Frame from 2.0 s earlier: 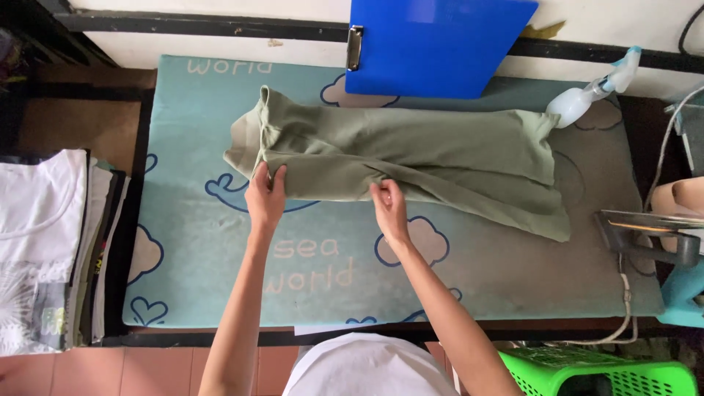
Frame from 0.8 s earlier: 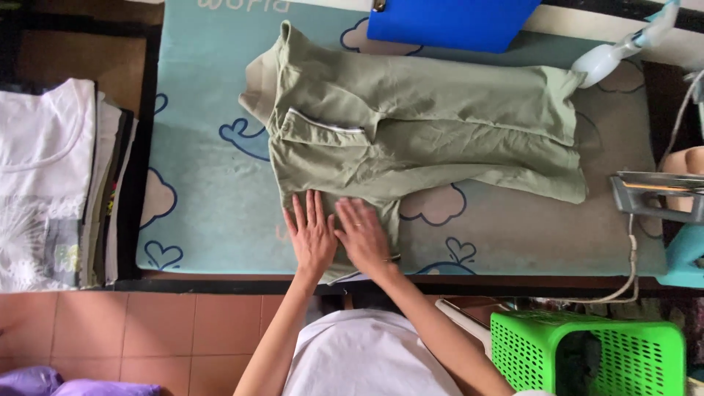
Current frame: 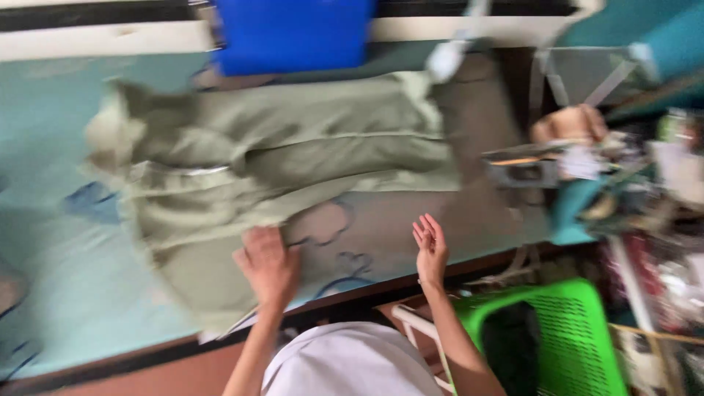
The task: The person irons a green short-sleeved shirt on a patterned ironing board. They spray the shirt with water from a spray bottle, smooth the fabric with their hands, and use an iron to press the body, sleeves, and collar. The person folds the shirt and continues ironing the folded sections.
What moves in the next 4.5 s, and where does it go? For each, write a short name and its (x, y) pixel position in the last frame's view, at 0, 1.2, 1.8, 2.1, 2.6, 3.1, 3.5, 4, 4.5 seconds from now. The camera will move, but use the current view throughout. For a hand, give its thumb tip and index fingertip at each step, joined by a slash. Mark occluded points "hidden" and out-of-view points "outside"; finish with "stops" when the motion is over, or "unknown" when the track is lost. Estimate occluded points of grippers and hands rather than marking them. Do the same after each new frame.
green short-sleeved polo shirt: (280, 160) (294, 187) (265, 181) (256, 181) (255, 179) (256, 172) (261, 171) (278, 166) (278, 166)
gray clothes iron: (528, 165) (310, 242) (212, 271) (211, 292) (225, 283) (194, 269) (239, 287) (336, 249) (501, 140)
left hand: (295, 248)/(270, 227) (226, 320)/(201, 330) (215, 339)/(224, 340) (214, 342)/(224, 342) (213, 347)/(221, 348) (216, 345)/(222, 350) (219, 342)/(224, 347) (229, 306)/(209, 294) (301, 246)/(280, 232)
right hand: (428, 233)/(428, 216) (302, 245)/(322, 227) (184, 292)/(209, 265) (188, 313)/(207, 290) (204, 307)/(218, 282) (168, 283)/(194, 261) (228, 314)/(233, 290) (320, 237)/(340, 228) (511, 142)/(531, 141)

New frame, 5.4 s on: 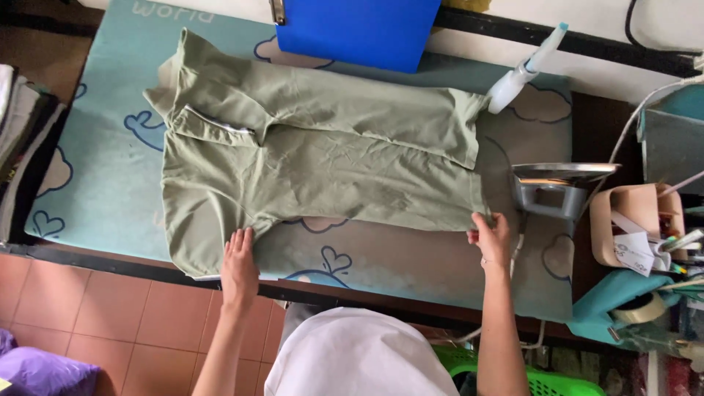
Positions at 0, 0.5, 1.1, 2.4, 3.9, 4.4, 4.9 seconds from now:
green short-sleeved polo shirt: (313, 154) (314, 155) (312, 178) (312, 172) (314, 159) stops
left hand: (254, 271)/(248, 228) (259, 217)/(261, 196) (221, 264)/(232, 230) (231, 74)/(227, 61) (364, 250)/(365, 217) (402, 264)/(410, 232) (405, 252)/(413, 225)
right hand: (474, 212)/(483, 215) (475, 205)/(486, 213) (469, 257)/(476, 267) (436, 101)/(441, 97) (440, 202)/(462, 185) (461, 246)/(480, 230) (435, 156)/(454, 139)

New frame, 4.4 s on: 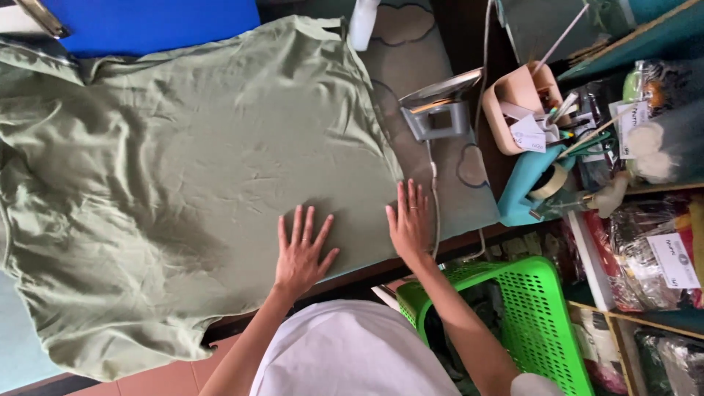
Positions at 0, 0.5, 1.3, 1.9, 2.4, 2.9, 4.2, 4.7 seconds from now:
gray clothes iron: (440, 110) (440, 110) (440, 110) (440, 110) (440, 110) (440, 110) (440, 110) (331, 188)
white spray bottle with blue nozzle: (364, 19) (364, 19) (357, 16) (385, 263) (224, 282) (301, 205) (372, 23) (372, 23)
left hand: (339, 251)/(333, 217) (337, 239)/(331, 209) (290, 185)/(269, 156) (265, 288)/(245, 260) (269, 299)/(245, 272) (257, 259)/(246, 240) (261, 250)/(244, 224) (247, 263)/(228, 239)
right hand: (386, 207)/(397, 184) (327, 127)/(338, 101) (344, 20)/outside (347, 227)/(358, 243) (166, 276)/(182, 274) (264, 155)/(276, 173) (423, 147)/(454, 147) (329, 168)/(347, 180)

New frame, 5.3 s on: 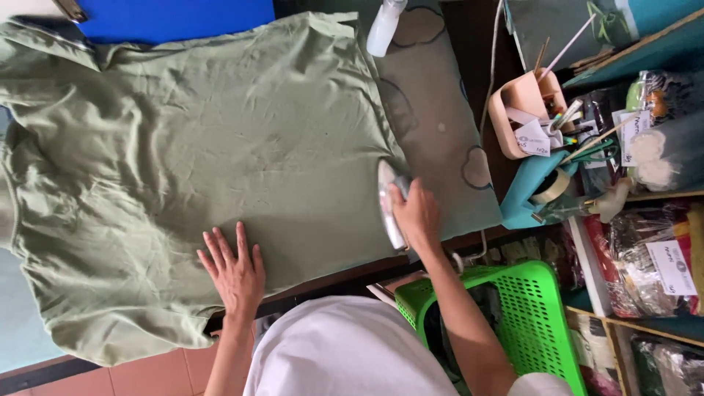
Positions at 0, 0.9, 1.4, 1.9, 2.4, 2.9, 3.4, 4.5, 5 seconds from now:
gray clothes iron: (396, 206) (349, 208) (398, 209) (296, 220) (280, 198) (373, 148) (386, 182) (191, 288) (105, 250)
left hand: (257, 246)/(240, 224) (290, 237)/(263, 212) (284, 239)/(265, 214) (228, 269)/(214, 244) (276, 247)/(244, 231) (277, 246)/(249, 227) (267, 254)/(238, 236) (65, 311)/(68, 316) (56, 324)/(62, 327)
right hand: (389, 188)/(407, 195) (347, 193)/(366, 189) (387, 204)/(409, 202) (273, 238)/(288, 218) (259, 191)/(280, 185) (366, 126)/(380, 132) (378, 165)/(395, 169) (177, 306)/(194, 284) (75, 268)/(107, 247)

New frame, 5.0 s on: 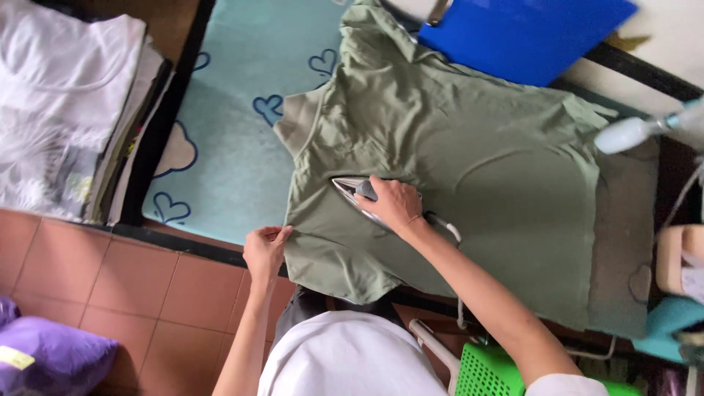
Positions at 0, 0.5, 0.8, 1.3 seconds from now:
gray clothes iron: (372, 198) (321, 182) (310, 210) (385, 224)
right hand: (356, 202)/(378, 197) (306, 188)/(326, 177) (291, 208)/(312, 202) (371, 224)/(392, 217)

